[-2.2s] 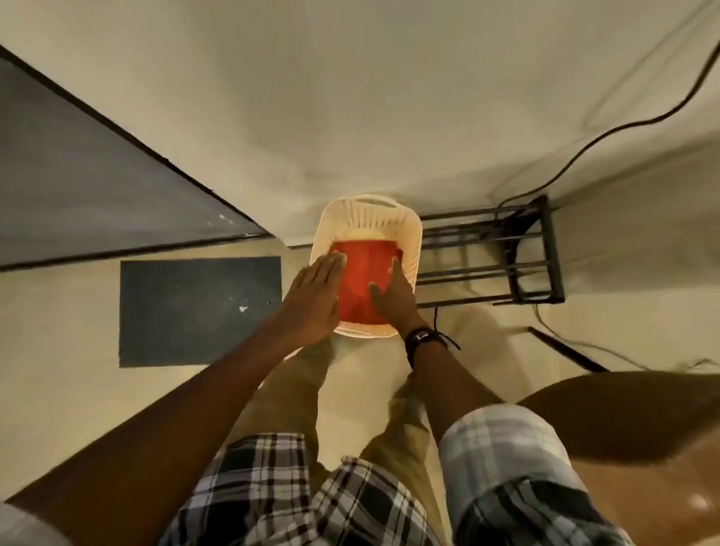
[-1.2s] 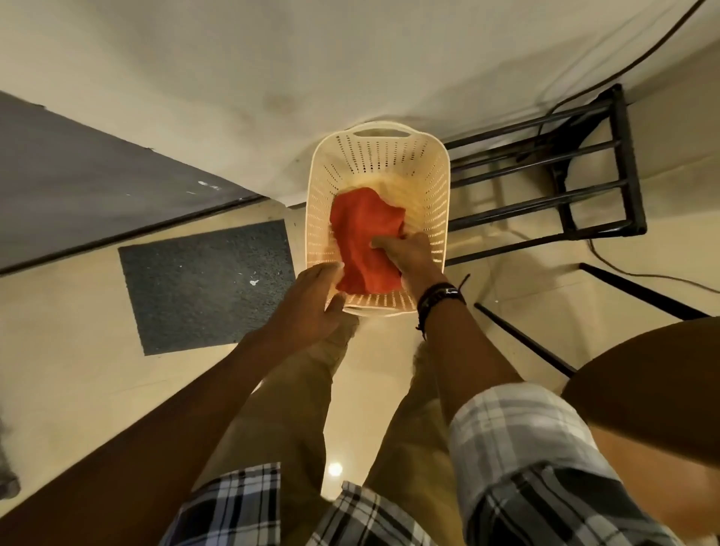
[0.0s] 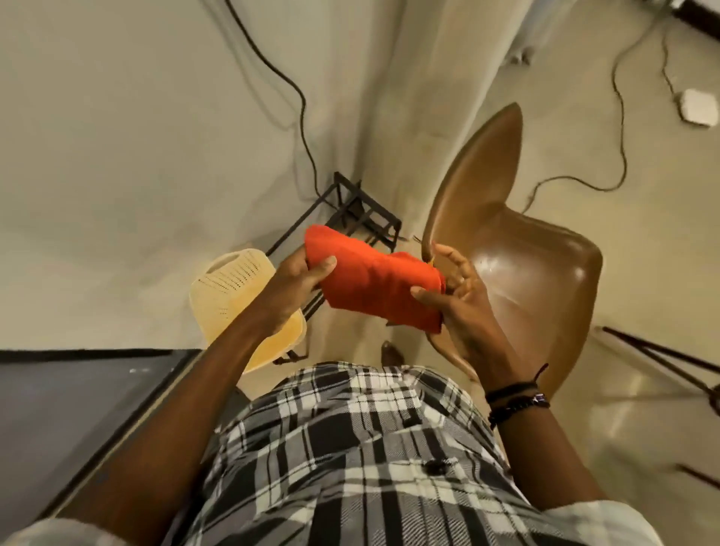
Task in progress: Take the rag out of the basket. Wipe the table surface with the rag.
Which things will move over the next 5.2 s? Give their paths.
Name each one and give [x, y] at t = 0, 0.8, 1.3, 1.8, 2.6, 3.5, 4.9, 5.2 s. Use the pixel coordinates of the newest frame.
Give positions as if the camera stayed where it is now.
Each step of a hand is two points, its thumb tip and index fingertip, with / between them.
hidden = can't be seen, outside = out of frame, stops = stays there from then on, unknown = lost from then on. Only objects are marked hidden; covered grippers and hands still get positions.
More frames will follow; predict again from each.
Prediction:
red folded rag: [375, 280] [540, 503] outside outside outside outside outside outside
left hand: [336, 261]/[337, 246] [518, 462]/[502, 447] outside outside outside outside outside outside
right hand: [411, 297]/[432, 251] [562, 521]/[580, 530] outside outside outside outside outside outside

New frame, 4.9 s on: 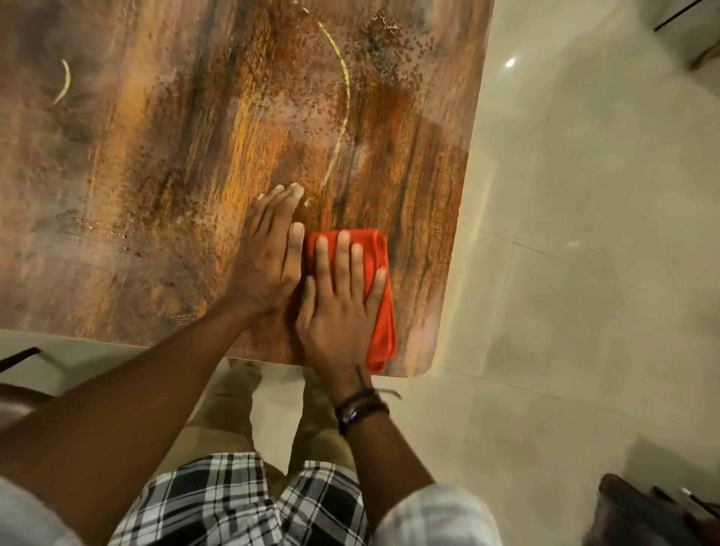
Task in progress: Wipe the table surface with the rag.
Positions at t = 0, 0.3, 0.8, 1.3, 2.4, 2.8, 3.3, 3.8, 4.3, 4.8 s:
red folded rag: [350, 298] [411, 316] [363, 315] [409, 180] [379, 129] [405, 89] [449, 160] [480, 5] [479, 39] outside
left hand: [296, 222]/[296, 189] [302, 222]/[302, 193] [301, 210]/[302, 182] [324, 105]/[320, 72] [317, 96]/[323, 69] [319, 100]/[323, 69] [325, 101]/[326, 71] [334, 84]/[329, 71] [317, 45]/[304, 17] [315, 42]/[306, 10]
right hand: [312, 281]/[331, 241] [396, 293]/[419, 260] [331, 298]/[353, 263] [379, 157]/[406, 124] [353, 107]/[372, 70] [375, 74]/[399, 36] [426, 138]/[451, 106] outside [459, 12]/outside outside

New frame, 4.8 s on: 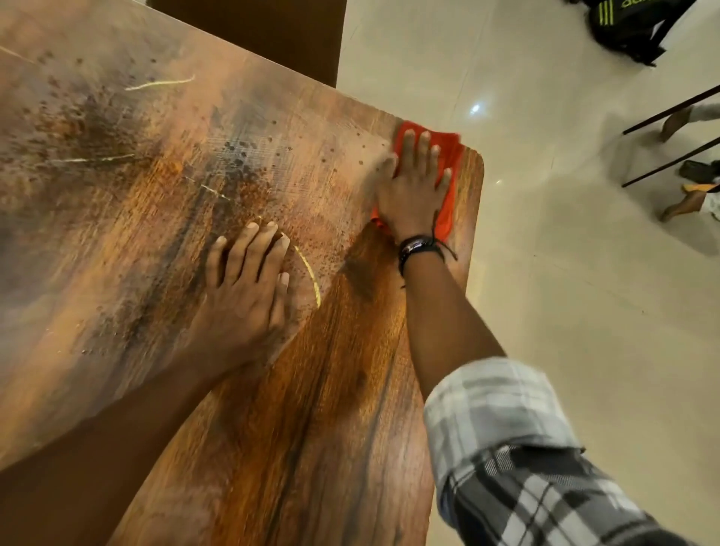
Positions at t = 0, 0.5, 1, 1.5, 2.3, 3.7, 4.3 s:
red folded rag: [419, 182] [363, 270] [390, 176] [345, 259] [319, 353] outside [249, 491]
left hand: [279, 277]/[277, 240] [273, 278]/[277, 242] [271, 276]/[276, 240] [268, 272]/[275, 238] [271, 274]/[279, 241] [173, 428]/[187, 378] [166, 424]/[186, 377]
right hand: [396, 159]/[416, 133] [338, 245]/[358, 209] [368, 155]/[385, 128] [318, 236]/[335, 200] [278, 340]/[290, 295] outside/[217, 508] [213, 466]/[251, 418]

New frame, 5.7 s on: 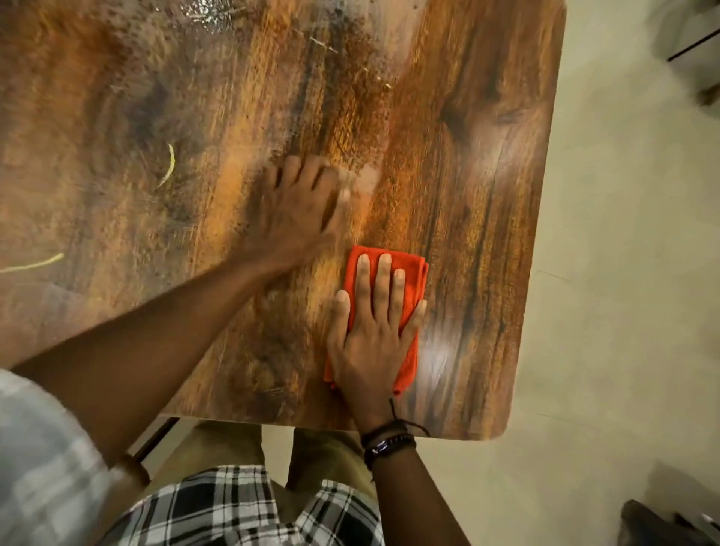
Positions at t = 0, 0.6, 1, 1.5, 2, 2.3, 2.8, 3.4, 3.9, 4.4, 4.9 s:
red folded rag: [377, 321] [437, 72] [395, 188] outside [415, 102] [419, 5] [394, 81] [397, 25] [337, 270] [369, 161] [316, 389]
left hand: [343, 193]/[330, 175] [351, 103]/[344, 65] [348, 106]/[351, 69] [348, 105]/[352, 63] [348, 105]/[348, 64] [348, 109]/[350, 63] [347, 104]/[342, 59] [336, 93]/[333, 54] [249, 203]/[249, 161] stops
right hand: [346, 298]/[370, 262] [417, 39]/[438, 11] [363, 171]/[380, 134] outside [387, 81]/[406, 45] outside [363, 58]/[380, 20] outside [304, 252]/[323, 213] [341, 143]/[362, 108] [285, 369]/[309, 328]

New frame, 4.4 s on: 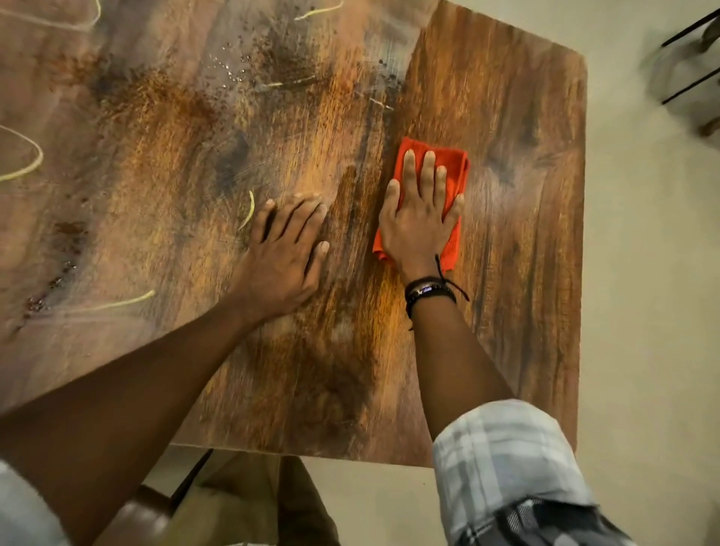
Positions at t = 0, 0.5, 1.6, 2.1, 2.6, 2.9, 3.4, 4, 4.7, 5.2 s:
red folded rag: [422, 204] [384, 424] [358, 318] [383, 197] [368, 214] [406, 91] [350, 201] [429, 18] [390, 39] [367, 85]
left hand: [322, 242]/[319, 204] [320, 245]/[317, 208] [309, 248]/[317, 208] [310, 234]/[316, 205] [315, 97]/[307, 68] [317, 99]/[313, 68] stops
right hand: [397, 188]/[415, 158] [353, 404]/[374, 362] [329, 297]/[350, 260] [354, 178]/[373, 146] [342, 192]/[362, 158] [383, 64]/[406, 38] [320, 187]/[339, 152] outside [365, 7]/outside [339, 66]/[354, 33]

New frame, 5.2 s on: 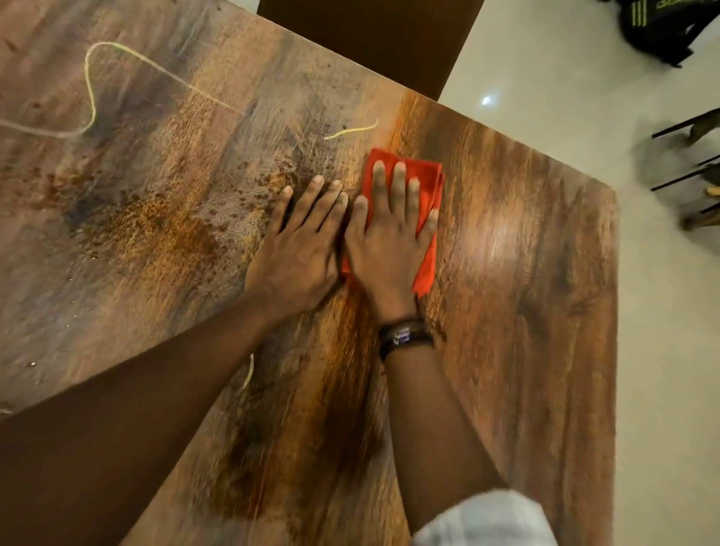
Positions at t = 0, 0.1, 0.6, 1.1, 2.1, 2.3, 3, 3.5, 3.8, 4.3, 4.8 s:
red folded rag: [395, 222] [383, 261] [403, 122] [365, 342] [297, 512] [300, 483] [256, 478] [274, 441] [237, 456] outside [190, 490]
left hand: [336, 240]/[338, 195] [337, 237]/[336, 195] [337, 244]/[340, 190] [327, 249]/[337, 204] [203, 387]/[218, 326] [201, 385]/[214, 326] [179, 396]/[207, 334] [180, 392]/[210, 334] [171, 385]/[197, 325] [179, 389]/[204, 334] [165, 293]/[196, 252]
right hand: [366, 201]/[386, 165] [352, 241]/[370, 202] [377, 97]/[391, 71] [328, 322]/[345, 279] [254, 490]/[292, 436] [258, 458]/[294, 405] [205, 460]/[236, 404] [234, 422]/[267, 368] [188, 443]/[225, 388] outside [148, 460]/[193, 406]

